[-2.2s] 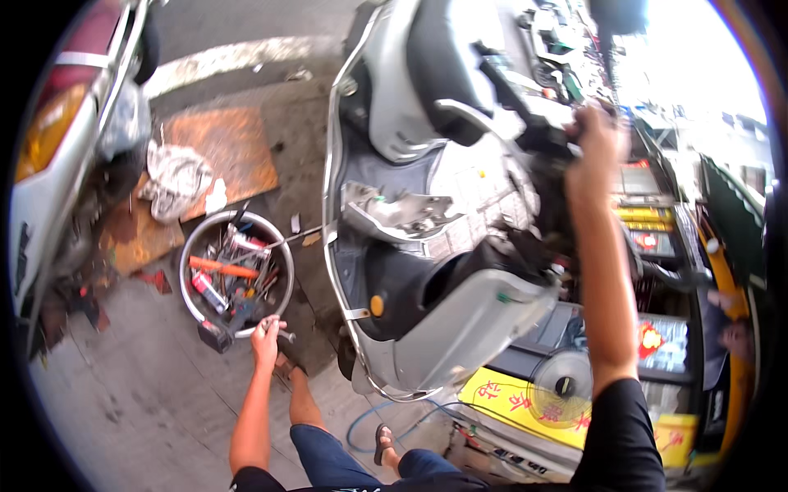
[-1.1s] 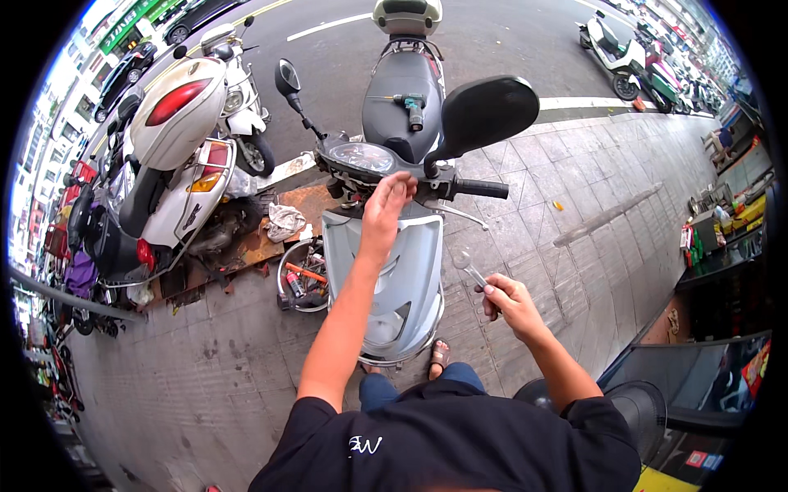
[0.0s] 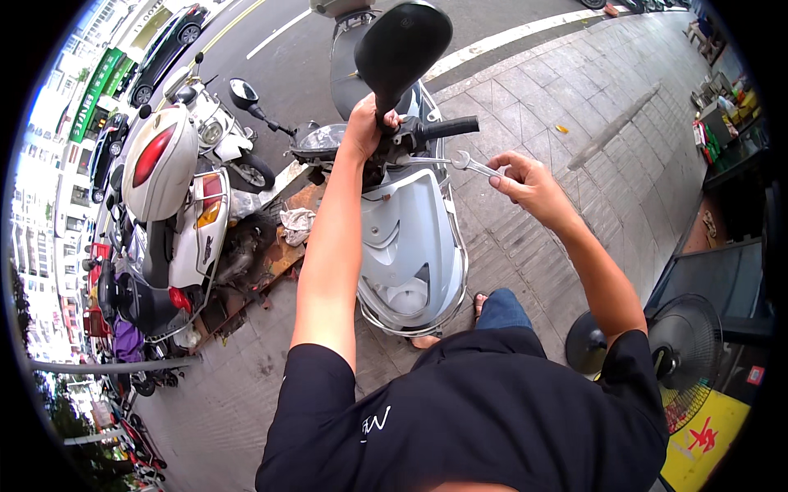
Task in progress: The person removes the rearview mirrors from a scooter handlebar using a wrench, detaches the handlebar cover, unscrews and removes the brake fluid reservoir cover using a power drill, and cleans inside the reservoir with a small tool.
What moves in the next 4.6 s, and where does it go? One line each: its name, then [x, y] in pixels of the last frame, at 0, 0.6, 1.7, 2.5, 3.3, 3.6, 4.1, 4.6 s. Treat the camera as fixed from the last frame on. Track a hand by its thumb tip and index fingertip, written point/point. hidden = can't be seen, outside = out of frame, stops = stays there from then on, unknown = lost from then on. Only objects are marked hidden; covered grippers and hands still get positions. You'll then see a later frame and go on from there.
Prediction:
silver open-end wrench: [480, 169] [426, 120] hidden [405, 133] [380, 151] [375, 149] [367, 153] [365, 156]
black rearview mirror: [403, 47] [388, 70] [445, 11] [329, 144] [327, 75] [318, 98] [325, 74] [334, 65]
scooter handlebar with black grips: [339, 154] [336, 169] [362, 142] [354, 141] [357, 131] stops
left hand: [382, 92]/[387, 104] [379, 101]/[398, 99] [402, 256]/[406, 250] [302, 136]/[342, 119] [356, 164]/[336, 161] [359, 162]/[348, 159] [351, 165]/[339, 159] [352, 162]/[337, 156]
right hand: [491, 183]/[490, 176] [444, 108]/[437, 108] [463, 95]/[454, 94] [420, 130]/[407, 126] [388, 150]/[380, 147] [386, 149]/[378, 145] [376, 144]/[374, 147] [375, 152]/[372, 146]

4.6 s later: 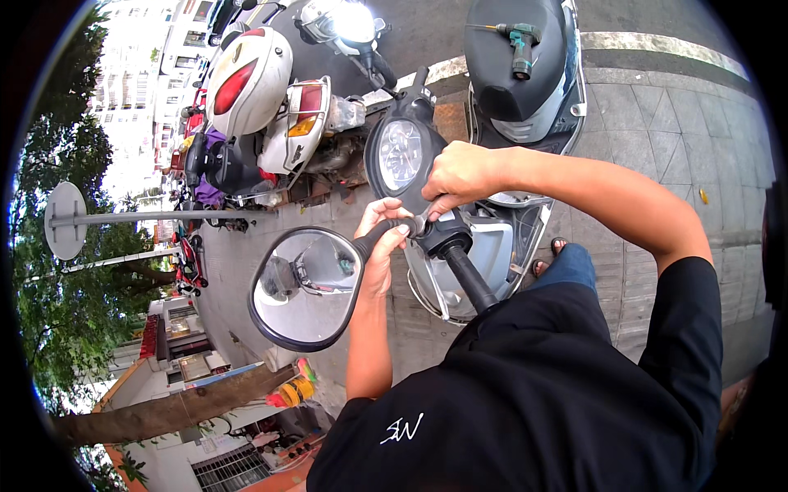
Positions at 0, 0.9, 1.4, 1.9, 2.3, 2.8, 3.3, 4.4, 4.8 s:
black rearview mirror: [307, 289] [306, 290] [306, 290] [306, 290] [306, 290] [306, 290] [356, 233] [282, 163] [273, 158]
scooter handlebar with black grips: [416, 184] [408, 197] [411, 211] [418, 221] [418, 217] [410, 139] [425, 180] [433, 171] [435, 168]
left hand: [403, 227]/[396, 203] [456, 270]/[475, 246] [451, 239]/[467, 237] [467, 250]/[486, 236] [470, 254]/[486, 242] [461, 256]/[476, 245] [419, 257]/[396, 263] [397, 206]/[399, 218] [394, 199]/[401, 210]
right hand: [437, 220]/[444, 197] [438, 185]/[436, 183] [429, 174]/[423, 173] [411, 191]/[392, 187] [416, 187]/[396, 184] [431, 98]/[425, 102] [426, 79]/[424, 79] [418, 83]/[410, 90] [419, 81]/[409, 89]

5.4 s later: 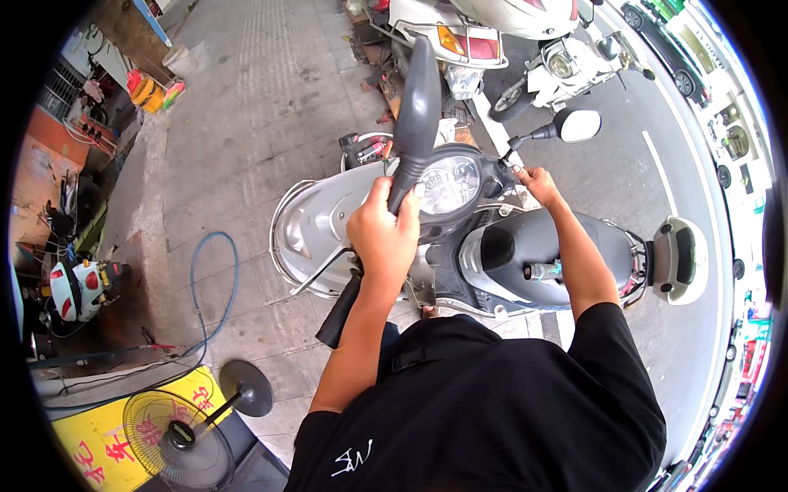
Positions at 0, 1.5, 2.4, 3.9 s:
black rearview mirror: [419, 105] [336, 150] [651, 160] [460, 81]
black rearview mirror: [577, 125] [577, 125] [582, 135] [464, 89]
scooter handlebar with black grips: [443, 209] [464, 203] stops
left hand: [418, 188]/[402, 189] [160, 196]/[191, 157] [383, 224]/[335, 157] [353, 178]/[349, 186]
right hand: [514, 168]/[522, 183] [553, 155]/[547, 147] [601, 113]/[581, 110] [497, 137]/[503, 122]

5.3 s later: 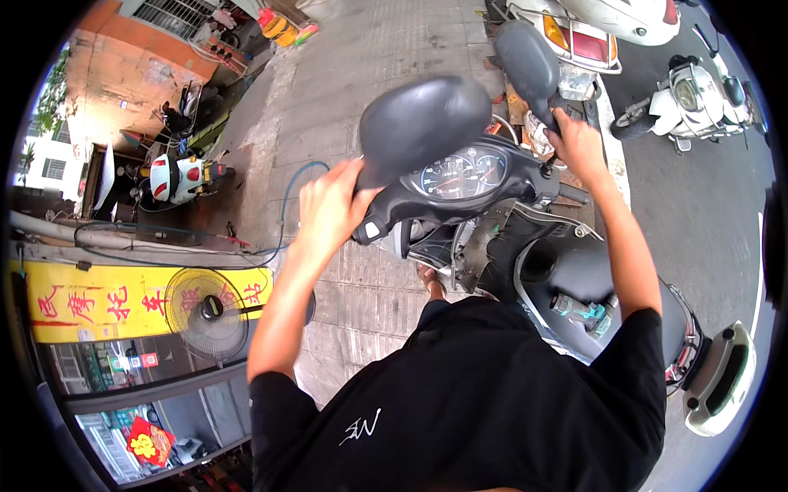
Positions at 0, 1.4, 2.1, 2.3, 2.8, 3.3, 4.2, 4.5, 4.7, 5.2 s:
black rearview mirror: [422, 123] [397, 175] [293, 101] [235, 156] [373, 107] [374, 90] [336, 77] [325, 83] [236, 148] [338, 203]
black rearview mirror: [527, 61] [652, 159] [589, 84] [646, 155] [503, 65] [646, 156] [644, 160] [543, 99] [530, 52] [637, 167]
left hand: [376, 188]/[360, 173] [358, 182]/[349, 175] [352, 154]/[356, 173] [330, 178]/[334, 176] [356, 180]/[350, 166] [353, 180]/[357, 183] [346, 187]/[356, 169] [346, 190]/[348, 174] [350, 184]/[336, 176] [352, 183]/[342, 171]
right hand: [551, 132]/[556, 120] [576, 144]/[574, 135] [558, 130]/[554, 133] [569, 145]/[571, 137] [543, 139]/[549, 126] [576, 145]/[574, 134] [564, 139]/[567, 133] [554, 140]/[560, 129] [548, 126]/[553, 126] [565, 148]/[569, 135]

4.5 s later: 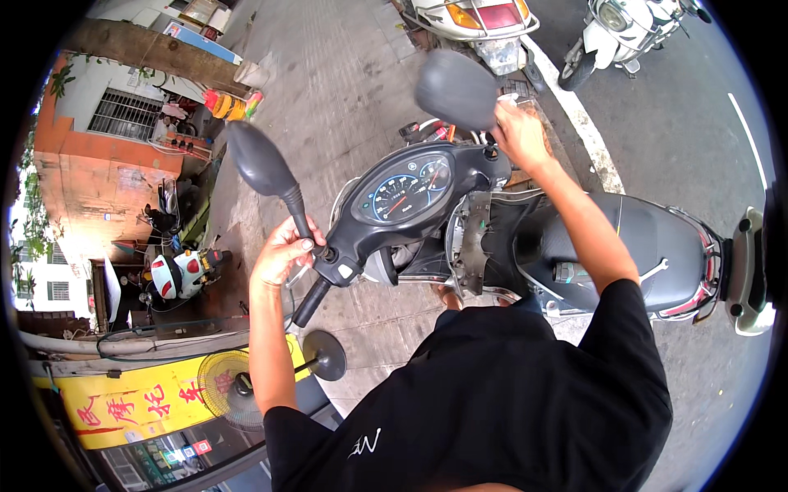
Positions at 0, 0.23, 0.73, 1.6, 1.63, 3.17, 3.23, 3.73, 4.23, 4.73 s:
black rearview mirror: [261, 160] [209, 239] [309, 258] [251, 172] [250, 173] [224, 258] [226, 262] [333, 259] [256, 159] [447, 279]
black rearview mirror: [457, 90] [431, 52] [573, 110] [563, 104] [565, 117] [496, 241] stops
left hand: [311, 245]/[310, 230] [315, 238]/[301, 235] [316, 237]/[302, 230] [295, 227]/[295, 228] [294, 229]/[296, 227] [334, 249]/[328, 233] [335, 247]/[326, 231] [336, 247]/[334, 232] [337, 246]/[334, 232] [329, 257]/[328, 227]
right hand: [484, 123]/[486, 110] [475, 113]/[481, 110] [498, 125]/[496, 112] [545, 158]/[548, 169] [544, 177]/[547, 188] [305, 253]/[297, 209] [294, 263]/[284, 223] [311, 262]/[310, 247] [307, 213]/[320, 200] [369, 235]/[382, 230]

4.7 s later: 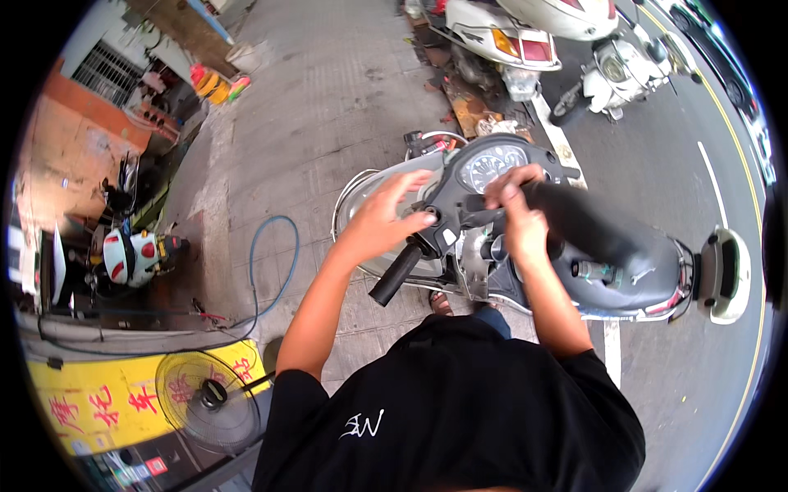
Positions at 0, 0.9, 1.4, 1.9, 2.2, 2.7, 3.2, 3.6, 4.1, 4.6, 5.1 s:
black rearview mirror: [589, 229] [532, 252] [549, 241] hidden hidden hidden hidden hidden hidden hidden hidden
black handlebar cover with speedometer: [485, 175] [485, 175] [478, 179] [466, 185] [466, 184] [469, 187] [477, 189] [476, 188] [478, 192] [485, 196] [487, 202]
left hand: [423, 217]/[424, 184] [412, 264]/[402, 220] [398, 226]/[390, 217] [399, 222]/[390, 209] [399, 219]/[387, 203] [403, 211]/[397, 223] [406, 207]/[400, 223] [406, 206]/[399, 219] [412, 210]/[405, 209] [413, 228]/[408, 216] [409, 235]/[408, 217]
right hand: [499, 190]/[508, 189] [507, 270]/[516, 265] [540, 207]/[534, 213] [538, 152]/[535, 157] [534, 144]/[536, 155] [534, 145]/[529, 151] [543, 147]/[541, 156] [541, 149]/[539, 156] [545, 166]/[547, 172] [549, 182]/[551, 177] [552, 191]/[555, 187]

